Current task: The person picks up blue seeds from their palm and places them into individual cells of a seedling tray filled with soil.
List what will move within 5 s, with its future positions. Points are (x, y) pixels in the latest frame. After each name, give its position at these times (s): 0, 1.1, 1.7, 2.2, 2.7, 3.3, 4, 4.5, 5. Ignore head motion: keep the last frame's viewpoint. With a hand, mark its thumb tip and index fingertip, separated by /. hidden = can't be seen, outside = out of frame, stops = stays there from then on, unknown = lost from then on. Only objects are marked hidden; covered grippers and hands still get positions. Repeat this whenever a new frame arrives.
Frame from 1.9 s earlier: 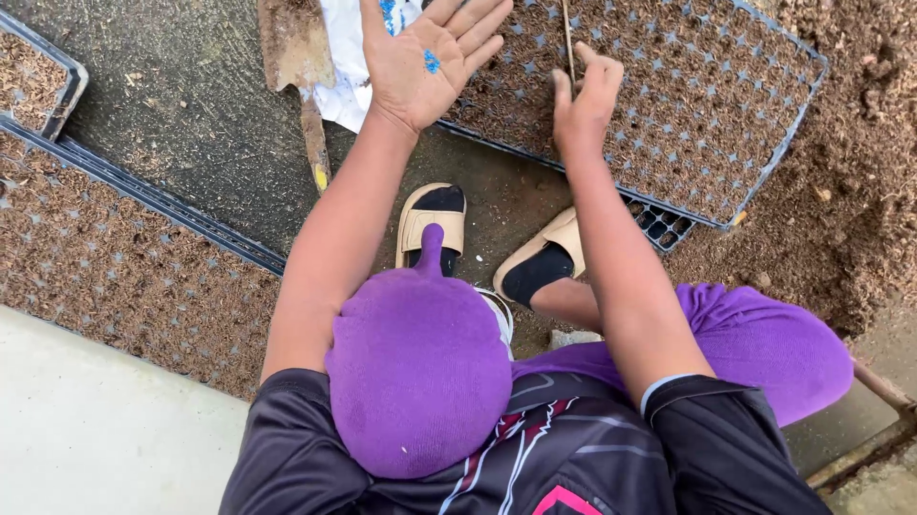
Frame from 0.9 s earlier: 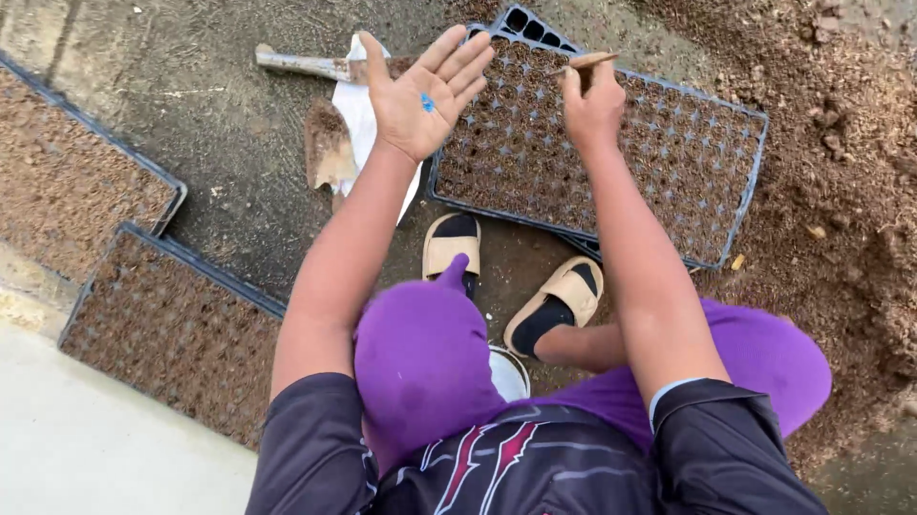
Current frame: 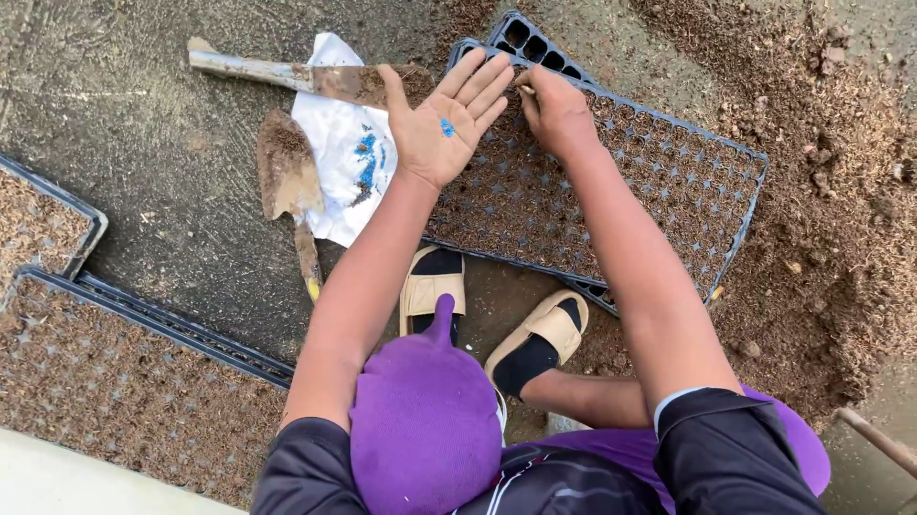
thin wooden stick: (524, 82) (502, 159) (502, 159) (502, 159) (502, 159) (540, 156) (482, 101) (480, 88) (578, 132)
small bunch of blue seeds: (447, 127) (471, 135) (477, 143) (472, 145) (437, 130) (436, 131) (441, 128) (439, 131) (446, 131)
left hand: (376, 68)/(482, 50) (406, 74)/(514, 58) (408, 79)/(520, 64) (407, 80)/(517, 74) (362, 80)/(466, 50) (364, 82)/(466, 51) (370, 79)/(470, 56) (370, 82)/(466, 58) (381, 81)/(478, 59)
right hand: (523, 93)/(526, 82) (581, 135)/(609, 105) (486, 151)/(486, 140) (499, 140)/(498, 133) (542, 69)/(546, 69) (594, 102)/(606, 111) (549, 91)/(553, 87) (517, 89)/(524, 86) (594, 137)/(603, 123)

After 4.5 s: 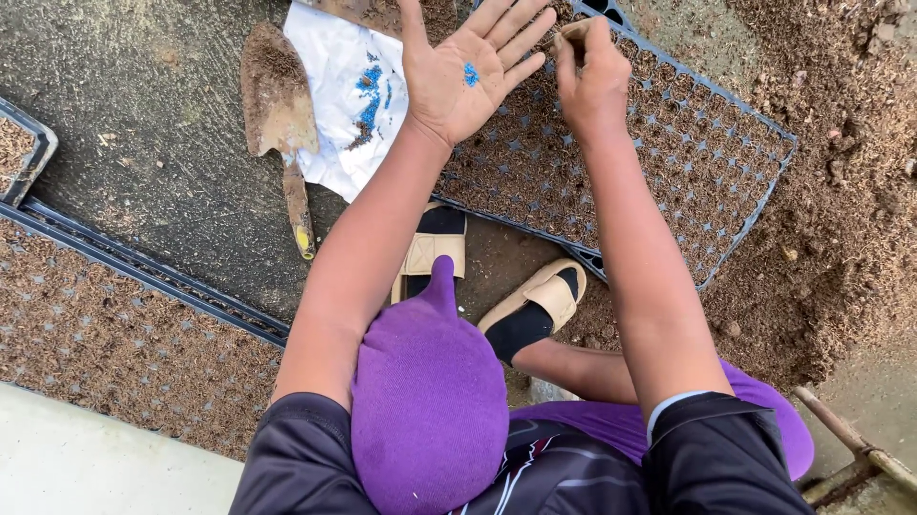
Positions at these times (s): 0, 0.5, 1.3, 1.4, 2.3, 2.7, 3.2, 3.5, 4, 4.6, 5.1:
thin wooden stick: (576, 29) (644, 98) hidden hidden hidden (589, 150) (589, 150) (589, 150) (607, 124) (629, 92) (557, 73)
small bunch of blue seeds: (470, 74) (479, 75) (503, 96) (504, 95) (503, 93) (466, 81) stops
left hand: (397, 2)/outside (411, 2)/outside (436, 13)/(564, 10) (436, 13)/(564, 13) (440, 12)/(566, 8) (397, 8)/outside (392, 7)/outside (388, 7)/outside (397, 6)/outside stops
right hand: (560, 35)/(570, 34) (631, 103)/(644, 89) (511, 107)/(516, 94) (516, 101)/(520, 92) (537, 106)/(544, 89) (582, 45)/(585, 44) (560, 42)/(562, 38) (602, 45)/(609, 42) (587, 95)/(595, 85) (617, 99)/(619, 96) (560, 77)/(564, 68)

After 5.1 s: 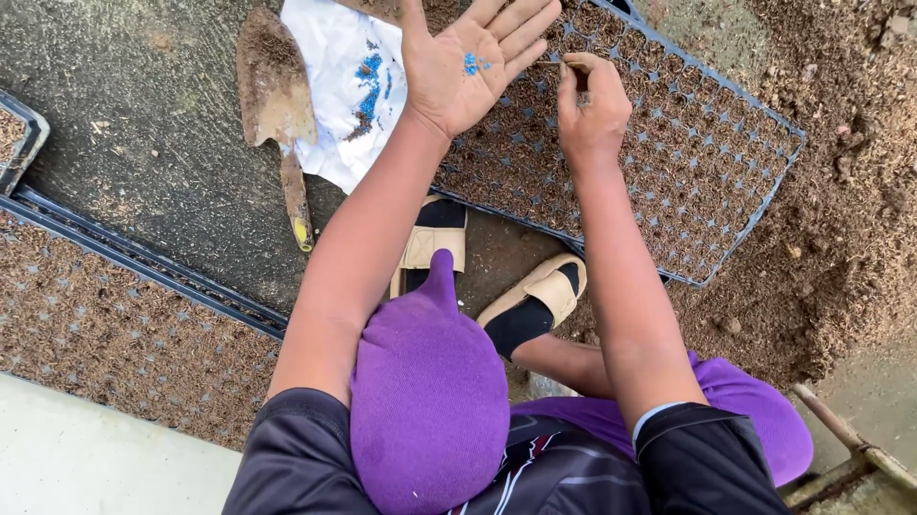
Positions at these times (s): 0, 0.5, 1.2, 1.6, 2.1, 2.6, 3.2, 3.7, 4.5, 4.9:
thin wooden stick: (565, 63) (683, 100) (622, 93) (622, 93) (622, 93) (612, 126) (559, 97) (536, 101) (586, 114) (618, 122)
small bunch of blue seeds: (470, 63) (472, 63) (496, 81) (495, 86) (474, 66) (474, 64) (475, 63) (471, 67) (487, 69) (498, 85)
left hand: outside outside outside (431, 3)/(553, 4) outside outside outside outside outside outside/(561, 5)
right hand: (566, 66)/(571, 58) (675, 98)/(676, 92) (519, 92)/(520, 77) (525, 94)/(526, 84) (554, 63)/(556, 57) (613, 109)/(632, 105) (563, 100)/(570, 92) (529, 110)/(534, 100) (587, 94)/(593, 82) (511, 91)/(515, 72)

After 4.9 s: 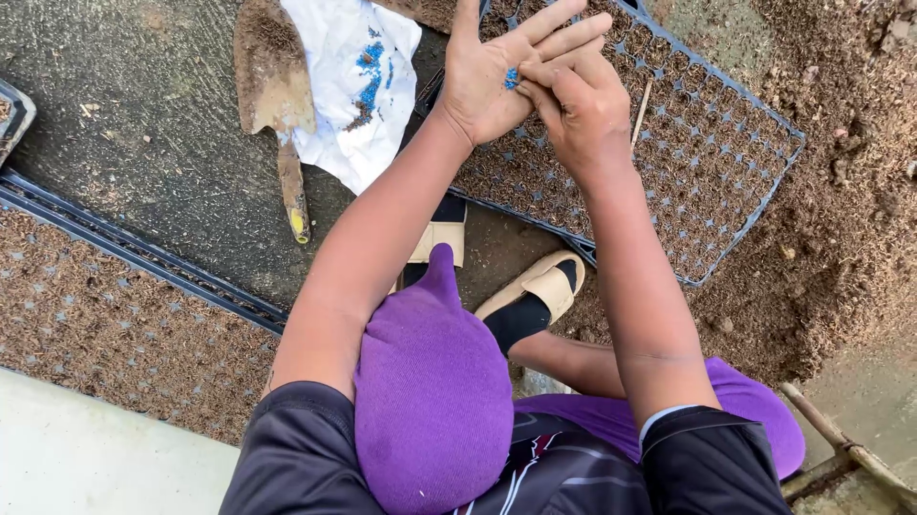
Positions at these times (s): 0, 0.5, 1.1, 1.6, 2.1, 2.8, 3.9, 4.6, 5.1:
thin wooden stick: (639, 120) (639, 120) (639, 120) (639, 120) (643, 93) (539, 118) hidden (634, 130) (634, 130)
small bunch of blue seeds: (510, 79) (480, 58) (479, 54) (480, 57) (473, 54) (480, 59) (496, 64) (483, 63) (480, 60)
right hand: (524, 85)/(529, 66) (568, 72)/(572, 69) (542, 89)/(549, 80) (565, 79)/(572, 74) (636, 105)/(639, 101) (538, 121)/(544, 115) (586, 98)/(593, 83) (546, 83)/(552, 79) (527, 111)/(528, 104)

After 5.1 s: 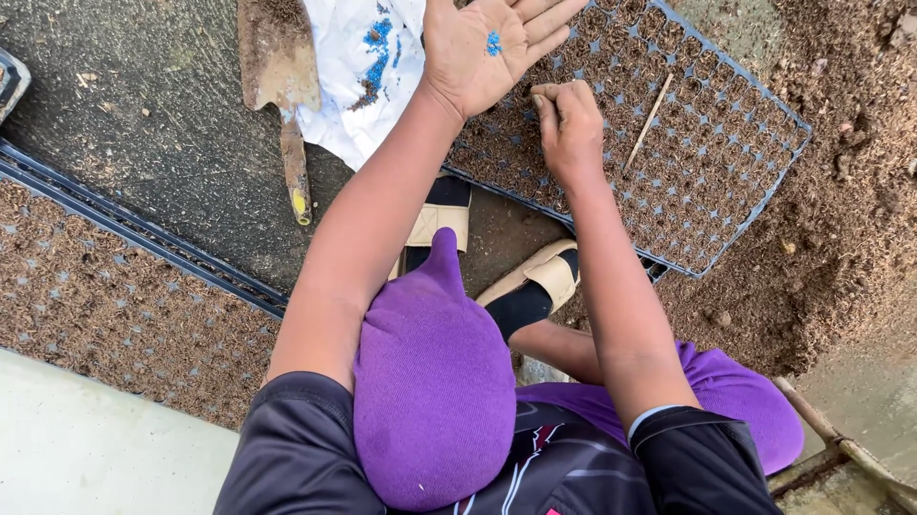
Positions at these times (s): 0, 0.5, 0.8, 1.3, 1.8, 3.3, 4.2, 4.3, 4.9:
thin wooden stick: (648, 123) (648, 123) (648, 114) (641, 127) (656, 110) (675, 126) stops
small bunch of blue seeds: (493, 43) (495, 45) (495, 44) (503, 50) (500, 43) (536, 73) (532, 79) (526, 77) (469, 54)
right hand: (538, 98)/(540, 91) (529, 103)/(536, 90) (645, 109)/(675, 100) (661, 111)/(683, 102) (641, 106)/(643, 103) (570, 90)/(579, 76) (544, 89)/(555, 80) (545, 89)/(551, 80) (537, 96)/(541, 96)

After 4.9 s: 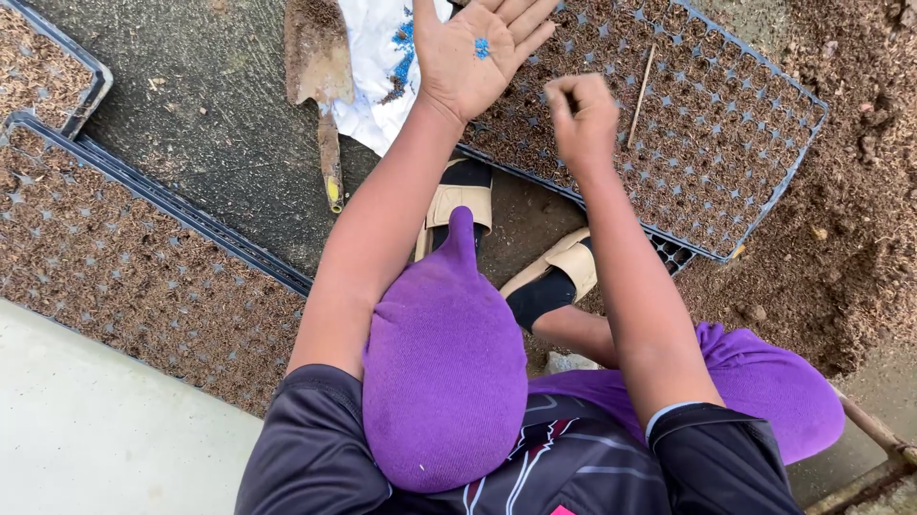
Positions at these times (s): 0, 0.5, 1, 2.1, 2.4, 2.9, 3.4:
thin wooden stick: (640, 96) (640, 96) (652, 80) (542, 127) (518, 131) (564, 133) (652, 85)
small bunch of blue seeds: (481, 47) (489, 48) (496, 51) (492, 49) (494, 49) (497, 49) (510, 50)
right hand: (553, 88)/(556, 87) (539, 100)/(544, 96) (630, 83)/(642, 85) (531, 132)/(537, 122) (522, 143)/(521, 132) (569, 134)/(571, 132) (614, 76)/(628, 59)

